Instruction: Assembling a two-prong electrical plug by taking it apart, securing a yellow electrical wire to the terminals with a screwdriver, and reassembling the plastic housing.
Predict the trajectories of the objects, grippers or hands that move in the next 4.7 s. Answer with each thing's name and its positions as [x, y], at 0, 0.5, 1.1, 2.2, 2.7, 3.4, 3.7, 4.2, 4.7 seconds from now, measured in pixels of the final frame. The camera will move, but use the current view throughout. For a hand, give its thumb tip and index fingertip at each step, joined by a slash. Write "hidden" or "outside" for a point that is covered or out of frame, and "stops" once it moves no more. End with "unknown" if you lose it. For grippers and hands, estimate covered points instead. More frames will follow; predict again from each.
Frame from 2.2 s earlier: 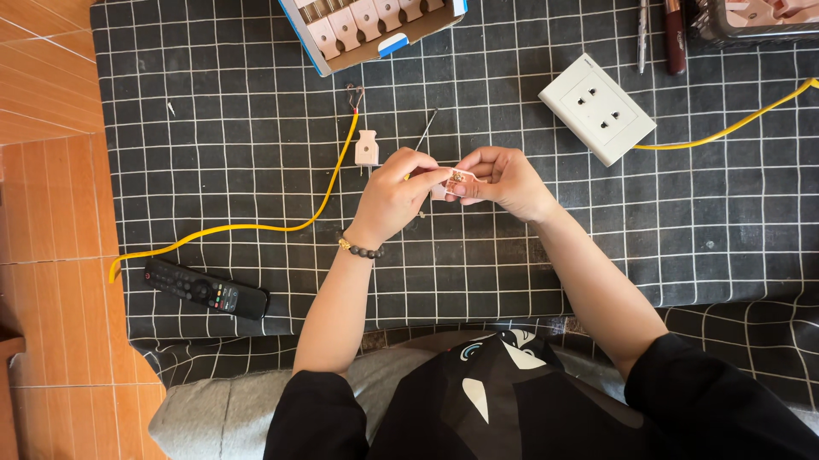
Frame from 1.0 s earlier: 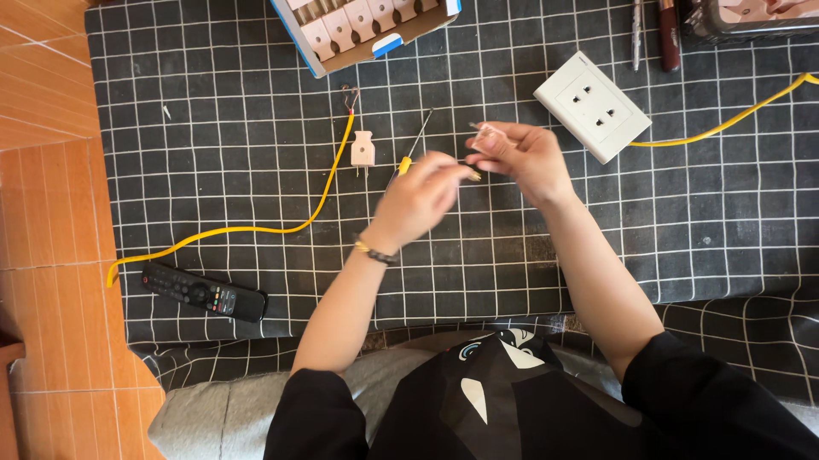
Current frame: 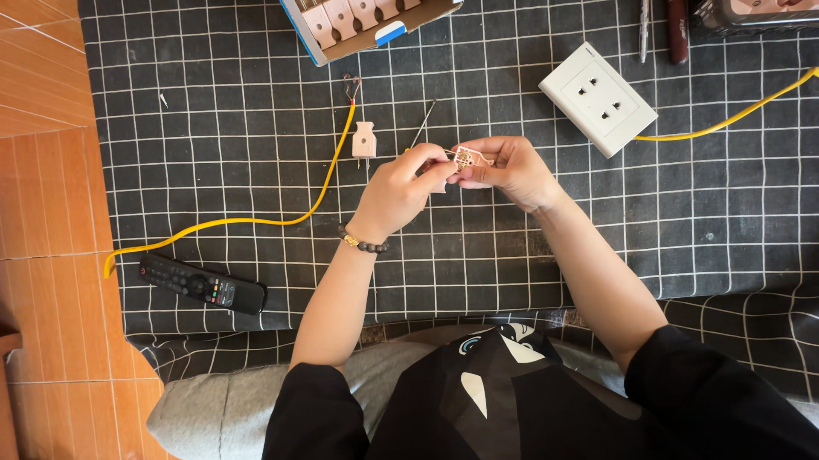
pink plug body half with prongs: [468, 158] [486, 129] [476, 133] [466, 145] [498, 116] [486, 120] [487, 119] [487, 120] [495, 119]
pink plug cover half: [440, 187] [441, 177] [443, 165] [461, 142] hidden hidden hidden hidden hidden
yellow-handled screwdriver: [412, 146] [412, 146] [412, 146] [412, 146] [412, 146] [417, 122] [432, 151] stops
left hand: [442, 169]/[449, 176] [436, 196]/[444, 161] [455, 184]/[445, 158] [472, 163]/[463, 144] [397, 131]/[394, 127] [403, 138]/[404, 124] [434, 164]/[424, 156] [431, 165]/[435, 164] [434, 163]/[433, 152]
right hand: [459, 175]/[453, 149] [480, 138]/[471, 120] [494, 126]/[466, 113] [465, 142]/[445, 127] [493, 122]/[485, 118] [479, 131]/[476, 125] [481, 130]/[477, 124] [475, 134]/[479, 124] [480, 136]/[493, 117]

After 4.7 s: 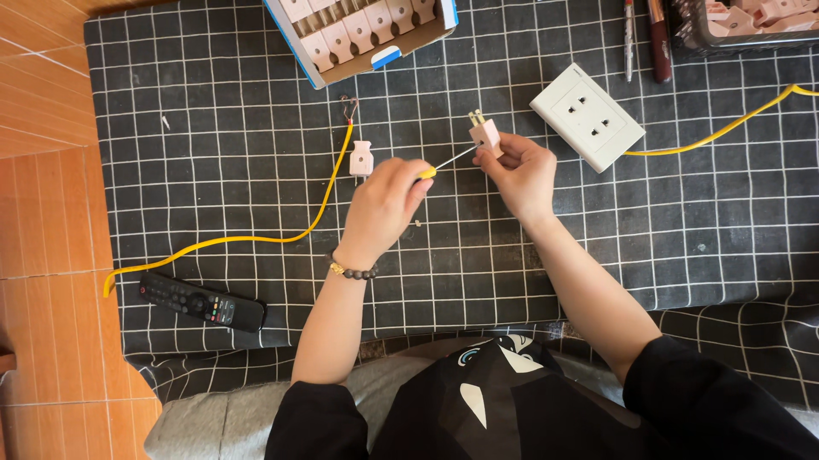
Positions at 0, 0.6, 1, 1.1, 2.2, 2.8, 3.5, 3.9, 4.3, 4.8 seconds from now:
pink plug body half with prongs: [488, 137] [492, 134] [491, 135] [491, 135] [490, 136] [493, 134] [492, 137] [523, 106] outside outside
yellow-handled screwdriver: [430, 172] [428, 165] [426, 172] [428, 167] [424, 170] [428, 168] [433, 172] [423, 159] [459, 170] [455, 165]
blue cardboard box of plugs: [360, 31] [360, 31] [360, 31] [360, 31] [360, 31] [360, 31] [360, 31] [360, 31] [360, 31] outside
left hand: [429, 181]/[428, 171] [421, 178]/[430, 154] [428, 181]/[423, 149] [419, 173]/[423, 147] [413, 170]/[412, 141] [416, 171]/[420, 141] [426, 180]/[456, 175] [420, 167]/[415, 139] [452, 173]/[460, 164] [447, 168]/[458, 162]
right hand: [473, 153]/[485, 135] [479, 151]/[492, 132] [475, 153]/[488, 135] [476, 151]/[489, 133] [477, 153]/[489, 134] [482, 150]/[494, 133] [483, 153]/[496, 131] [516, 118]/[532, 121] [380, 6]/outside outside

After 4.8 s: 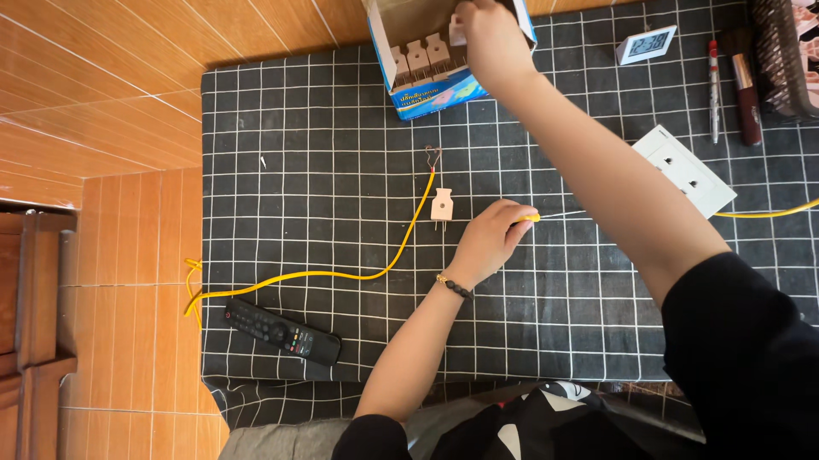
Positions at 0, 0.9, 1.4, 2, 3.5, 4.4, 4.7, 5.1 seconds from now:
pink plug body half with prongs: [457, 31] [458, 38] [473, 20] [473, 20] [473, 20] [473, 20] [473, 20] hidden
yellow-handled screwdriver: [534, 218] [534, 225] [534, 224] [533, 224] [556, 265] [521, 228] [523, 231] [525, 234]
pink two-prong plug: [442, 206] [442, 206] [442, 206] [442, 206] [438, 210] [585, 190] [592, 188] [594, 191]
blue cardboard box of plugs: [444, 57] [450, 53] [470, 56] [473, 42] [467, 63] stops
left hand: [526, 221]/[535, 215] [526, 232]/[535, 221] [526, 229]/[535, 219] [528, 228]/[535, 220] [549, 264]/[549, 260] [520, 233]/[528, 220] [517, 237]/[523, 215] [522, 243]/[523, 230]
right hand: [499, 40]/[470, 28] [485, 13]/[476, 16] [550, 13]/[537, 3] [556, 31]/[535, 35] [448, 207]/[429, 209] [610, 190]/[589, 168] [613, 183]/[581, 161] [613, 185]/[584, 163]

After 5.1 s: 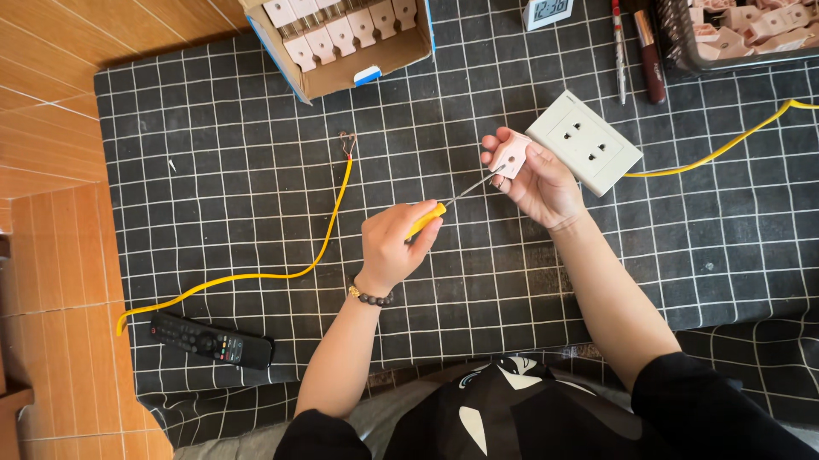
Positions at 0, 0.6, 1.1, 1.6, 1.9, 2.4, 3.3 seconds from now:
yellow-handled screwdriver: [440, 210] [444, 213] [444, 205] [438, 196] [429, 201] [424, 199] [422, 199]
pink two-prong plug: [511, 156] [504, 160] [494, 161] [498, 162] [486, 166] stops
left hand: [439, 219]/[437, 206] [442, 221]/[443, 212] [436, 214]/[442, 205] [430, 208]/[440, 199] [411, 201]/[424, 197] [405, 195]/[418, 196] [400, 186]/[416, 202]
right hand: [526, 148]/[497, 129] [520, 152]/[495, 131] [510, 156]/[491, 134] [503, 158]/[494, 139] [483, 175]/[479, 153] [481, 173]/[478, 153] [481, 168]/[478, 148]

